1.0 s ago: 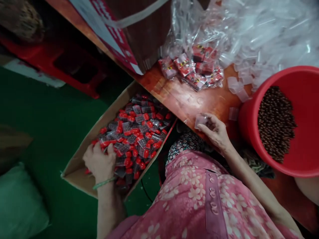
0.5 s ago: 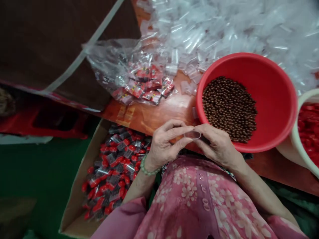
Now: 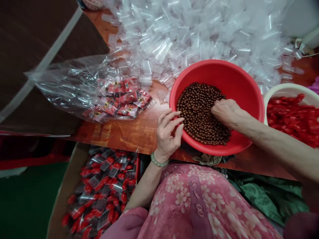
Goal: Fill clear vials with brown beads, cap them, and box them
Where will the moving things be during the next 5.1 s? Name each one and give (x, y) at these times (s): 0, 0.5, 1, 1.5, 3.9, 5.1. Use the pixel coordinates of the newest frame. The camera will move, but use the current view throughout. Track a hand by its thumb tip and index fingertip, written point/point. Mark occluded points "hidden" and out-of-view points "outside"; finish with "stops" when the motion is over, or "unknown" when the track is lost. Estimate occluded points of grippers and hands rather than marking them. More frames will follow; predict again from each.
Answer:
clear plastic vial: (178, 137) (190, 126) (200, 115) (210, 115) (209, 117) (205, 114)
red flip-top cap: hidden hidden hidden hidden (293, 96) (216, 107)
left hand: (182, 123)/(184, 119) (181, 124)/(185, 115) (199, 122)/(197, 106) (209, 118)/(212, 113) (212, 118)/(208, 118) (216, 116)/(211, 112)
right hand: (216, 110)/(215, 116) (196, 122)/(194, 125) (197, 122)/(195, 119) (210, 122)/(207, 108) (275, 98)/(268, 93) (216, 105)/(210, 98)

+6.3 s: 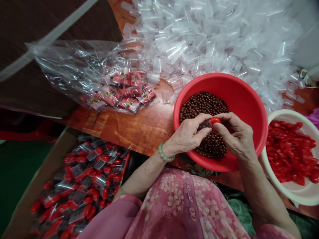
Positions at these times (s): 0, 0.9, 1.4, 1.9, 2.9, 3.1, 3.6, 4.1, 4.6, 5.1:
clear plastic vial: (205, 125) (202, 125) (199, 127) (198, 123) (199, 122) (199, 122) (202, 121) (197, 121) (201, 125) (222, 143)
red flip-top cap: (215, 122) (214, 123) (210, 123) (212, 124) (209, 120) (210, 120) (214, 120) (207, 118) (216, 128) (230, 138)
left hand: (210, 130)/(215, 122) (215, 125)/(214, 126) (214, 125)/(212, 126) (214, 121)/(211, 121) (210, 127)/(207, 119) (212, 127)/(208, 119) (214, 125)/(213, 119) (210, 124)/(213, 112) (215, 129)/(212, 119) (236, 144)/(224, 127)
right hand: (214, 124)/(213, 120) (214, 125)/(213, 122) (226, 119)/(223, 116) unknown

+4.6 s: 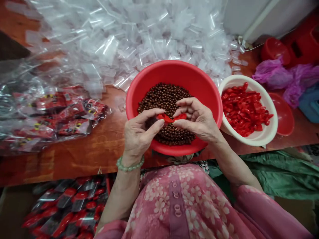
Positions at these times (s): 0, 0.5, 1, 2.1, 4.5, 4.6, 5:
clear plastic vial: (151, 121) (177, 130) (182, 133) (185, 138) hidden hidden hidden
red flip-top cap: (164, 118) (182, 122) (182, 123) (185, 127) hidden hidden hidden
left hand: (165, 120)/(162, 110) (188, 126)/(177, 114) (190, 127)/(180, 114) (205, 159)/(187, 114) (130, 84)/(127, 77) (130, 84)/(129, 78) (128, 91)/(125, 86)
right hand: (172, 123)/(173, 106) (174, 145)/(177, 114) (177, 139)/(177, 117) (179, 150)/(180, 120) unknown

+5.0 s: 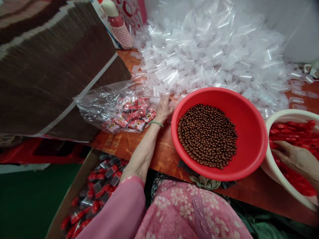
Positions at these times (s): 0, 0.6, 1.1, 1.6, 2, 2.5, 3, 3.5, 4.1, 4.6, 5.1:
clear plastic vial: hidden (207, 118) (202, 120) (201, 119) (208, 127) (229, 134) (203, 124) (204, 121) (220, 134) (222, 134) (220, 139)
left hand: (176, 106)/(175, 102) (222, 123)/(214, 115) (210, 123)/(206, 113) (207, 122)/(202, 116) (207, 127)/(207, 118) (196, 115)/(196, 111) (188, 111)/(189, 108) (207, 126)/(205, 113) (226, 140)/(222, 136) (231, 141)/(223, 139) (226, 146)/(221, 140)

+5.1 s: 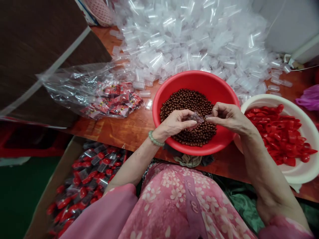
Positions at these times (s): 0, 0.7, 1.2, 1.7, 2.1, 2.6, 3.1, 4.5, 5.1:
clear plastic vial: (196, 119) (190, 117) (192, 115) (189, 116) (199, 125) (188, 120) (188, 119) (186, 124) (186, 125)
red flip-top cap: hidden hidden hidden hidden (238, 114) (197, 115) (195, 126) (187, 116) (187, 117)
left hand: (200, 124)/(198, 120) (195, 124)/(194, 119) (200, 126)/(201, 116) (196, 122)/(196, 116) (205, 129)/(205, 126) (197, 124)/(199, 120) (197, 131)/(198, 134) (195, 119)/(191, 127) (196, 120)/(190, 127)
right hand: (206, 121)/(215, 117) (215, 120)/(213, 120) (249, 146)/(246, 149) unknown

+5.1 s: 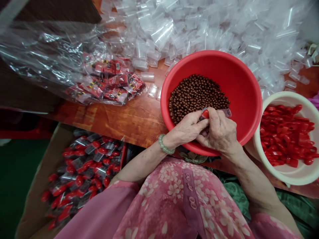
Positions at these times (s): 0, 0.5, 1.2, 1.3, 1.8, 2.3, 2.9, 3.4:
clear plastic vial: (227, 113) (214, 114) (200, 115) (203, 112) (200, 111) (195, 109) (209, 110) (208, 116)
red flip-top cap: (205, 114) (204, 107) hidden hidden hidden hidden hidden hidden
left hand: (222, 120)/(209, 126) (213, 111)/(208, 113) (75, 159)/(68, 152) (87, 139)/(85, 128) (179, 113)/(186, 92) (180, 113)/(192, 88) (209, 114)/(206, 112) (209, 120)/(204, 118)
right hand: (195, 127)/(205, 107) (196, 132)/(209, 98) (207, 115)/(203, 116) (209, 112)/(206, 113) (197, 110)/(193, 111) (194, 115)/(190, 111) (204, 119)/(205, 102) (200, 123)/(213, 113)

